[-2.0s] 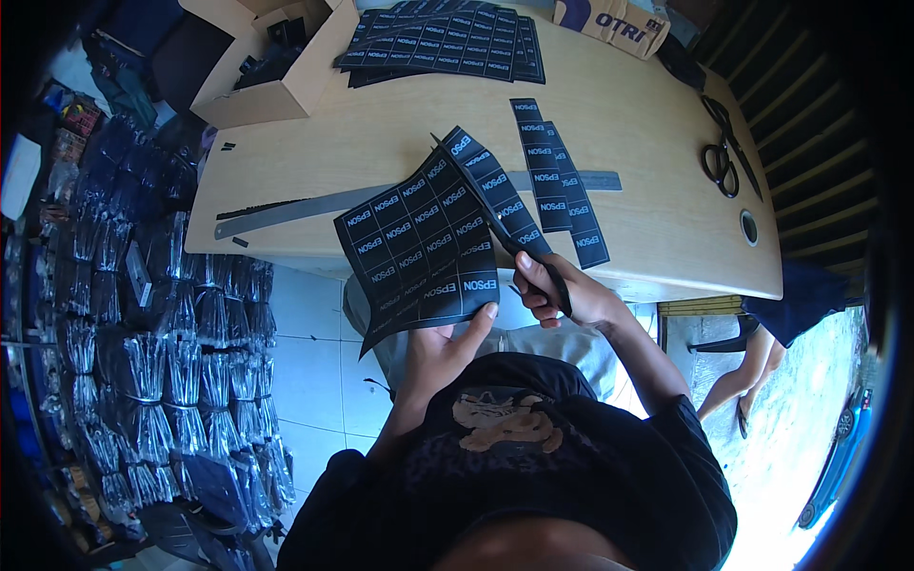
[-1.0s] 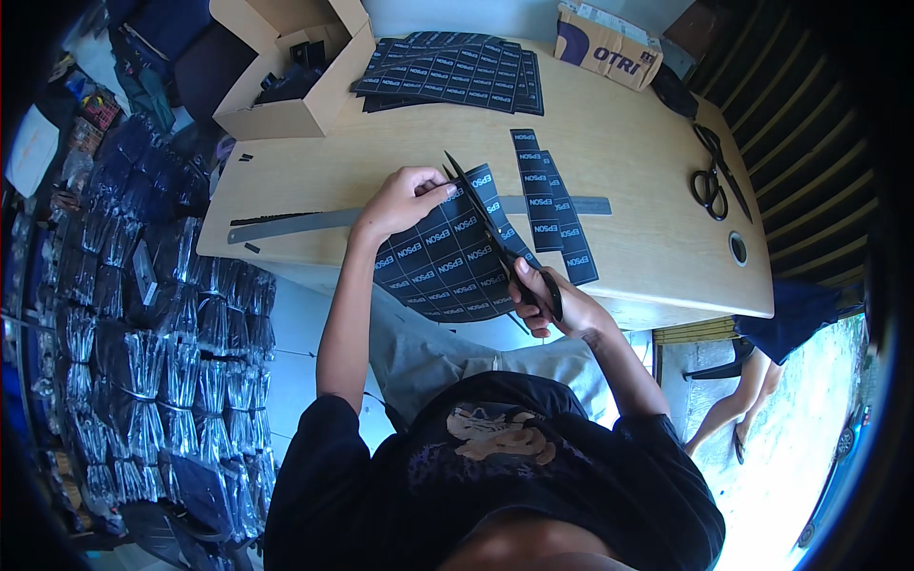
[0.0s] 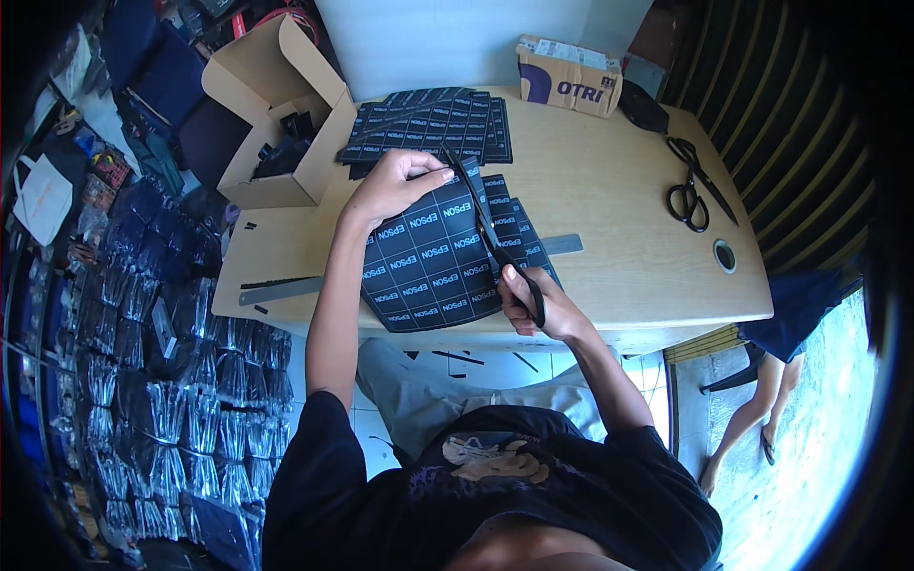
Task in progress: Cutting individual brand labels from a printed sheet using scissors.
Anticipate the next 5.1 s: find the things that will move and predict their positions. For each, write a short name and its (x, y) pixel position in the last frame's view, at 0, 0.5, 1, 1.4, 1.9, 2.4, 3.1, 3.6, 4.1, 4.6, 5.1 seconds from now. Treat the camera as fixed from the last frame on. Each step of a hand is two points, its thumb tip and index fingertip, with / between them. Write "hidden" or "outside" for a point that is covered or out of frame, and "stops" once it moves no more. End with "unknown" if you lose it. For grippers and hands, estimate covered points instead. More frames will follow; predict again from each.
large black-handled scissors: (493, 243) (531, 217) (581, 282) (513, 392) (493, 406) (478, 385) (477, 380) (477, 377) stops
black EPSON label sheet: (423, 257) (402, 252) (388, 277) (392, 276) (398, 276) (406, 284) (413, 285) stops
black EPSON label strip: (488, 226) (485, 246) stops
left hand: (449, 176)/(449, 180) (420, 177)/(420, 176) (411, 341)/(410, 365) (384, 330)/(399, 337) (399, 324)/(407, 329) (427, 326)/(432, 328) (448, 329)/(447, 326) stops
right hand: (508, 264)/(519, 303) (527, 233)/(531, 268) (560, 350)/(576, 347) (525, 451)/(528, 444) (503, 456)/(514, 452) (485, 429)/(493, 438) (490, 421)/(487, 432) (494, 417)/(488, 426) (489, 413)/(489, 428) (487, 411)/(497, 438) (491, 409)/(495, 433)

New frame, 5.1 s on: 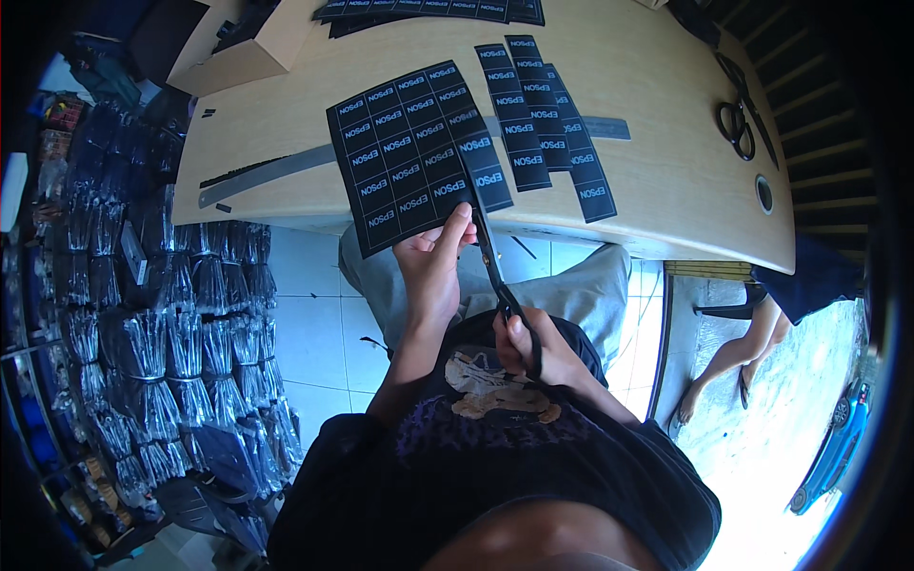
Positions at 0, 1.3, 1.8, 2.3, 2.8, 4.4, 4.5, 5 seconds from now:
large black-handled scissors: (493, 271) (491, 251) (488, 243) (484, 249) (486, 234) (481, 210) (481, 209) (483, 179)
black EPSON label sheet: (416, 154) (428, 162) (427, 156) (417, 160) (418, 166) (411, 175) (411, 178) (415, 187)
black EPSON label strip: hidden hidden hidden hidden (483, 158) (481, 154) (480, 154) (480, 133)
left hand: (463, 211)/(460, 207) (475, 235)/(466, 224) (470, 229)/(465, 221) (458, 224)/(450, 215) (466, 240)/(458, 228) (463, 245)/(447, 222) (464, 248)/(448, 224) (476, 260)/(463, 234)
right hand: (514, 322)/(511, 345) (499, 289)/(501, 327) (506, 278)/(495, 320) (510, 281)/(501, 329) (498, 250)/(488, 303) (503, 225)/(495, 281) (509, 217)/(496, 277) (498, 182)/(499, 247)

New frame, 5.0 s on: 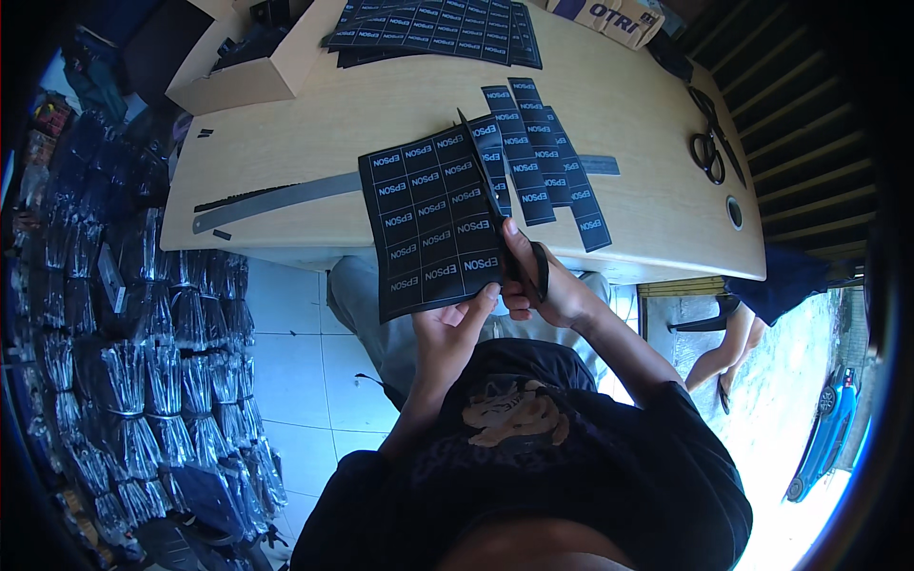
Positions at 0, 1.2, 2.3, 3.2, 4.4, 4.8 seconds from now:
large black-handled scissors: (497, 214) (534, 183) (520, 337) (505, 315) (497, 313) (500, 307)
black EPSON label sheet: (433, 221) (403, 203) (406, 194) (423, 200) (416, 202) (427, 200)
left hand: (493, 290)/(479, 267) (459, 266)/(456, 257) (433, 254)/(427, 249) (460, 255)/(455, 250) stops
right hand: (513, 217)/(510, 277) (532, 224)/(545, 256) (559, 396)/(540, 399) (539, 362)/(510, 370) (518, 351)/(524, 381) (535, 349)/(523, 375)

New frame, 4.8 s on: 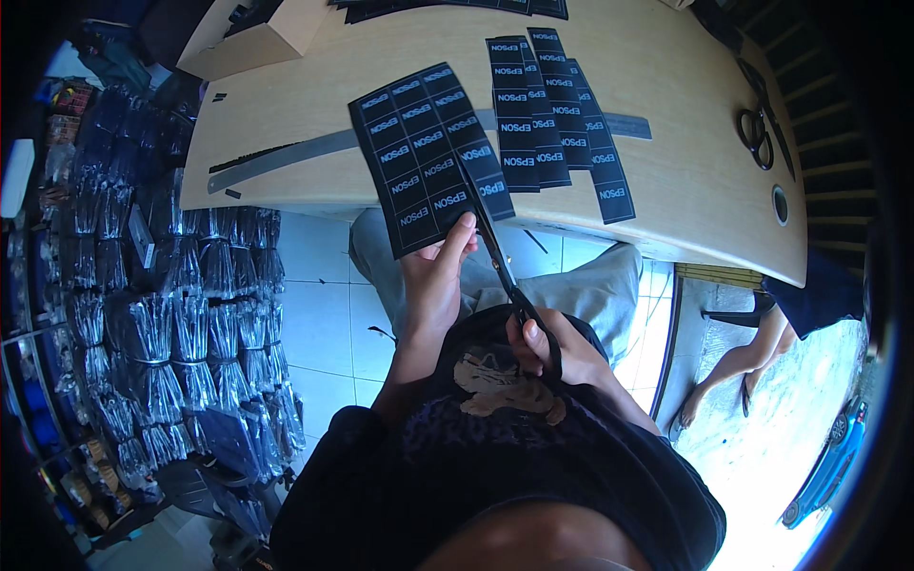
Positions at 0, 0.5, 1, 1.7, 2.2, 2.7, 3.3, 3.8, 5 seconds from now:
large black-handled scissors: (504, 274) (505, 258) (504, 253) (503, 250) (504, 244) (510, 262) (498, 239) (502, 224) (505, 208)
black EPSON label sheet: (430, 156) (450, 164) (453, 163) (456, 157) (451, 161) (432, 160) (442, 178) (449, 183) (447, 185)
black EPSON label strip: hidden hidden hidden hidden hidden hidden (491, 164) (502, 168) (517, 161)
left hand: (466, 218)/(458, 208) (492, 240)/(482, 227) (490, 237)/(479, 221) (490, 236)/(482, 224) (483, 238)/(474, 223) (465, 227)/(454, 214) (485, 255)/(477, 237) stops
right hand: (532, 326)/(524, 349) (530, 304)/(511, 332) (522, 292)/(515, 330) (511, 288)/(511, 328) (528, 282)/(508, 328) (540, 301)/(523, 351) (515, 264)/(505, 316) (513, 242)/(509, 296) (536, 220)/(512, 282)

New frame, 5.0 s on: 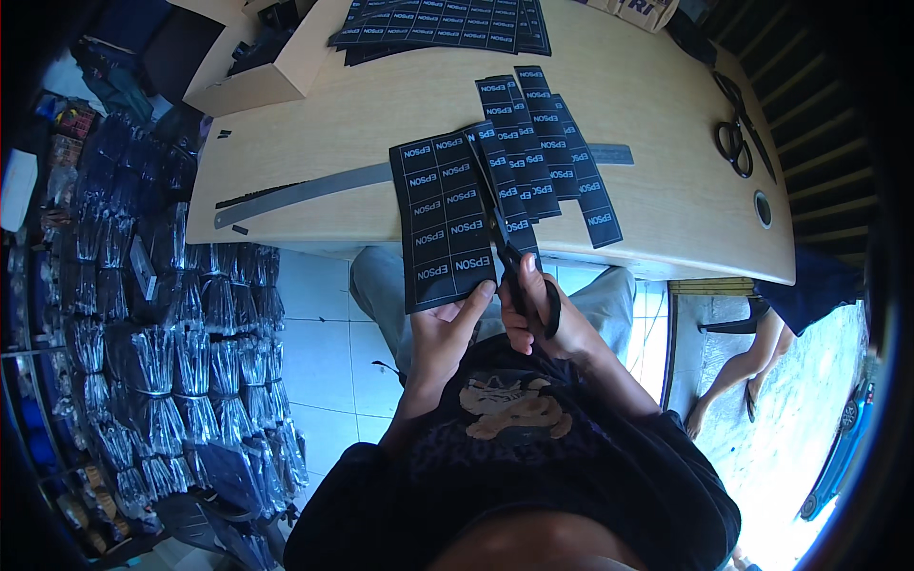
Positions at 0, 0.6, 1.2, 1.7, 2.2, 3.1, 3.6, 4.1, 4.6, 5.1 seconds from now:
large black-handled scissors: (501, 240) (522, 275) (502, 285) (488, 239) (490, 222) (487, 204) (490, 195) (554, 174) (554, 308) (527, 334)
black EPSON label sheet: (447, 221) (432, 216) (426, 215) (430, 228) (436, 223) (424, 201) (419, 193) (418, 193) (424, 193) (427, 184)
black EPSON label strip: (510, 196) (489, 212) (488, 204) (493, 202) (493, 185) (490, 178) (489, 175) (496, 167) stops
left hand: (486, 288)/(474, 264) (464, 267)/(449, 244) (461, 260)/(446, 240) (470, 283)/(457, 260) (473, 282)/(463, 257) (461, 251)/(447, 226) (459, 249)/(447, 228) (400, 262)/(423, 259) (429, 255)/(427, 250) (443, 250)/(440, 244)
right hand: (530, 249)/(511, 309) (561, 295)/(537, 357) (533, 310)/(521, 368) (512, 263)/(502, 319) (512, 233)/(503, 292) (511, 214)/(510, 272) (513, 199)/(513, 254) (584, 199)/(539, 242) (581, 382)/(565, 371) (557, 396)/(546, 392)

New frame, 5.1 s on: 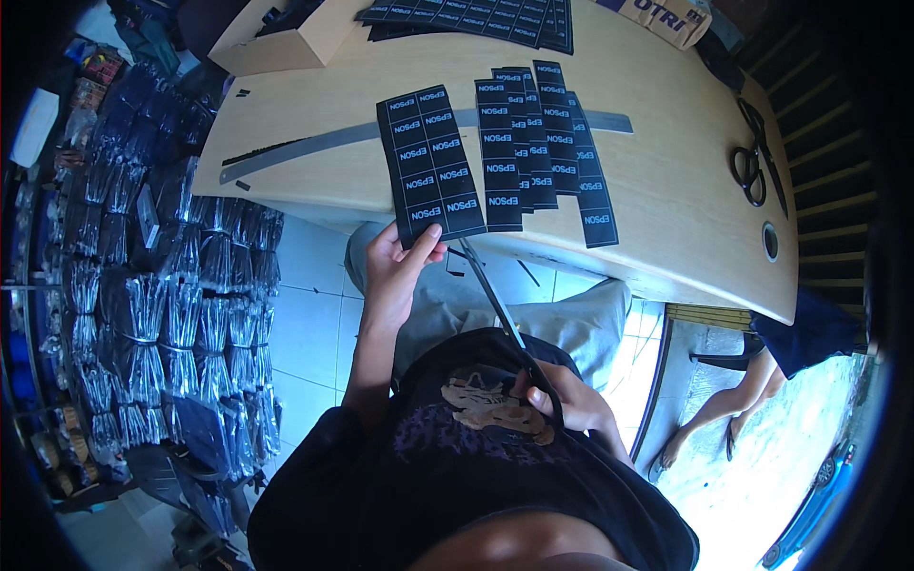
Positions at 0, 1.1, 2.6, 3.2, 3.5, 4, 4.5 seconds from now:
large black-handled scissors: (510, 328) (487, 306) (477, 312) (490, 295) (493, 286) (494, 276) (495, 278)
black EPSON label sheet: (430, 164) (433, 171) (419, 177) (449, 190) (452, 189) (451, 170) (449, 176)
left hand: (436, 231)/(435, 225) (452, 237)/(453, 235) (418, 203)/(426, 203) (457, 222)/(463, 220) (458, 217)/(463, 216) (459, 203)/(462, 203) (460, 204)/(464, 206)
right hand: (530, 396)/(521, 391) (507, 359)/(492, 367) (492, 368)/(500, 386) (509, 358)/(498, 368) (516, 354)/(500, 352) (519, 347)/(499, 345) (512, 345)/(503, 350)

